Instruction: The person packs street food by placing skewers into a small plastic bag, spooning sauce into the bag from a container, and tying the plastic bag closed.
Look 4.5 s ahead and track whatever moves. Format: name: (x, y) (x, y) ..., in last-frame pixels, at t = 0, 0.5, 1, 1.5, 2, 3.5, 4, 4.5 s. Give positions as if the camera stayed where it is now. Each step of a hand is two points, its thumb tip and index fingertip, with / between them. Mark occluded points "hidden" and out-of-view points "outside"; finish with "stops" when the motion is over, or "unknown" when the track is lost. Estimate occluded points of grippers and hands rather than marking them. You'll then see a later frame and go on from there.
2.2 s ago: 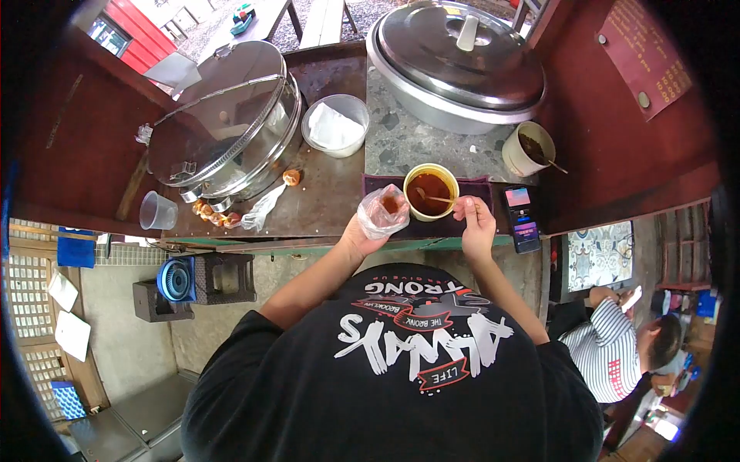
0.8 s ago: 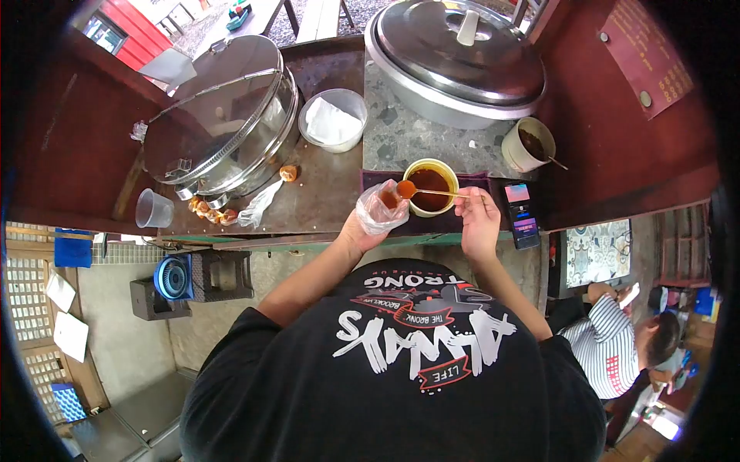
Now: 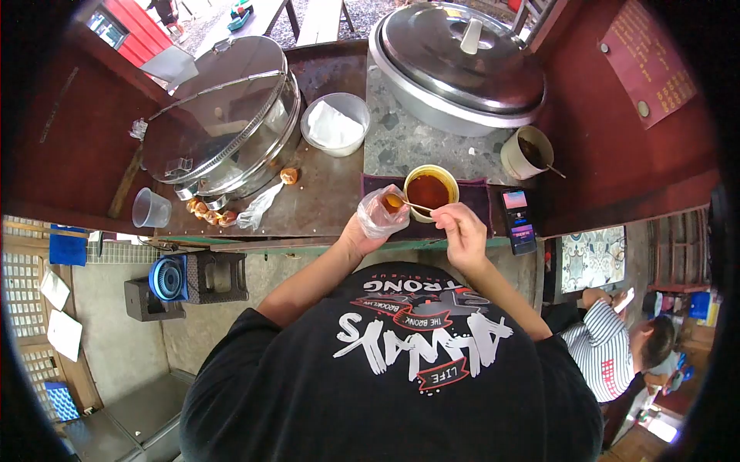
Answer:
clear plastic bag with sauce: (383, 211) (383, 211) (368, 206) (325, 206) (323, 220) (330, 192) (331, 200) (295, 196)
gold sauce spoon: (414, 206) (448, 189) (440, 198) (451, 198) stops
left hand: (376, 195)/(392, 189) (377, 195)/(391, 191) (359, 186)/(374, 180) (320, 195)/(341, 184) (321, 244)/(328, 173) (330, 198)/(334, 169) (318, 194)/(329, 174) (280, 173)/(269, 143)
right hand: (444, 213)/(438, 211) (485, 192)/(473, 192) (451, 202)/(447, 195) (360, 197)/(355, 195) (338, 193)/(334, 192) (317, 241)/(314, 219) (306, 229)/(316, 239) (313, 225)/(316, 239)

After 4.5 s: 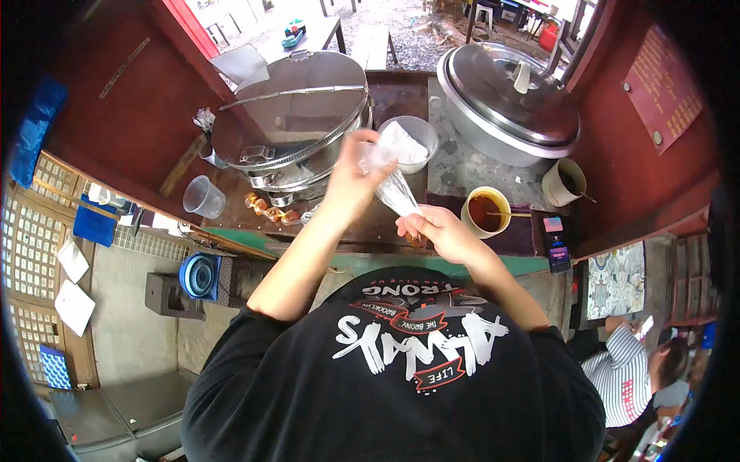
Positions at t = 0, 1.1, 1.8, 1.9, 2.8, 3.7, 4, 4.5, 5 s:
clear plastic bag with sauce: (394, 189) (388, 243) (410, 197) (404, 196) (409, 217) (391, 252) (388, 241) (398, 220) (409, 231)
left hand: (385, 167)/(377, 140) (384, 200)/(398, 207) (400, 228)/(393, 225) (398, 226)/(391, 223) (407, 230)/(402, 232) (392, 262)/(394, 247) (389, 241)/(391, 227) (389, 227)/(384, 215) (401, 240)/(395, 225)
right hand: (407, 217)/(402, 233) (403, 224)/(401, 216) (412, 229)/(411, 224) (413, 230)/(410, 223) (413, 225)/(414, 218) (423, 273)/(397, 256) (441, 242)/(399, 236) (464, 203)/(401, 207) (417, 218)/(420, 203)

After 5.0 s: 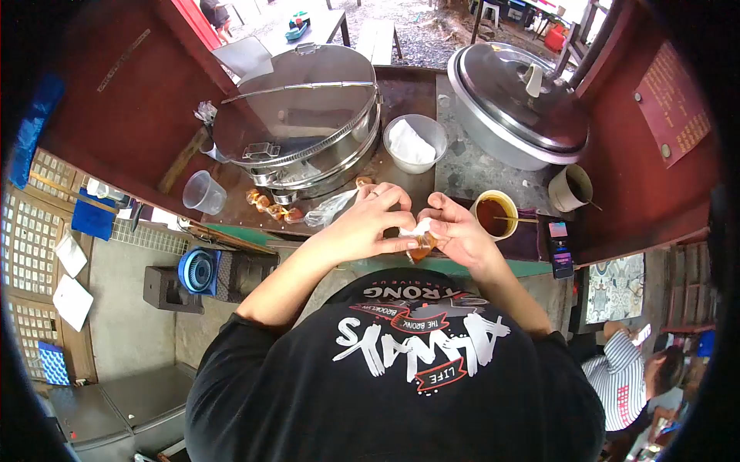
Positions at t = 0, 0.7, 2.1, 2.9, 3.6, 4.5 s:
clear plastic bag with sauce: (420, 238) (425, 227) (478, 209) (479, 218) (415, 218) hidden
left hand: (411, 247)/(406, 232) (417, 241)/(406, 235) (445, 225)/(451, 223) (433, 253)/(429, 252) (401, 217)/(400, 216) (406, 151)/(407, 150)
right hand: (429, 225)/(432, 209) (433, 220)/(433, 212) (445, 210)/(440, 210) (442, 234)/(436, 240) (421, 224)/(420, 207) (467, 241)/(464, 234)

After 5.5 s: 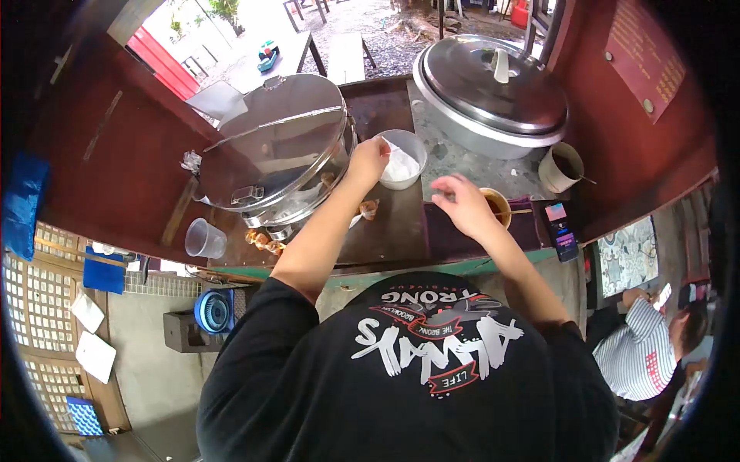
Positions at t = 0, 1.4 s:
empty thin plastic bag: (398, 162) (411, 193)

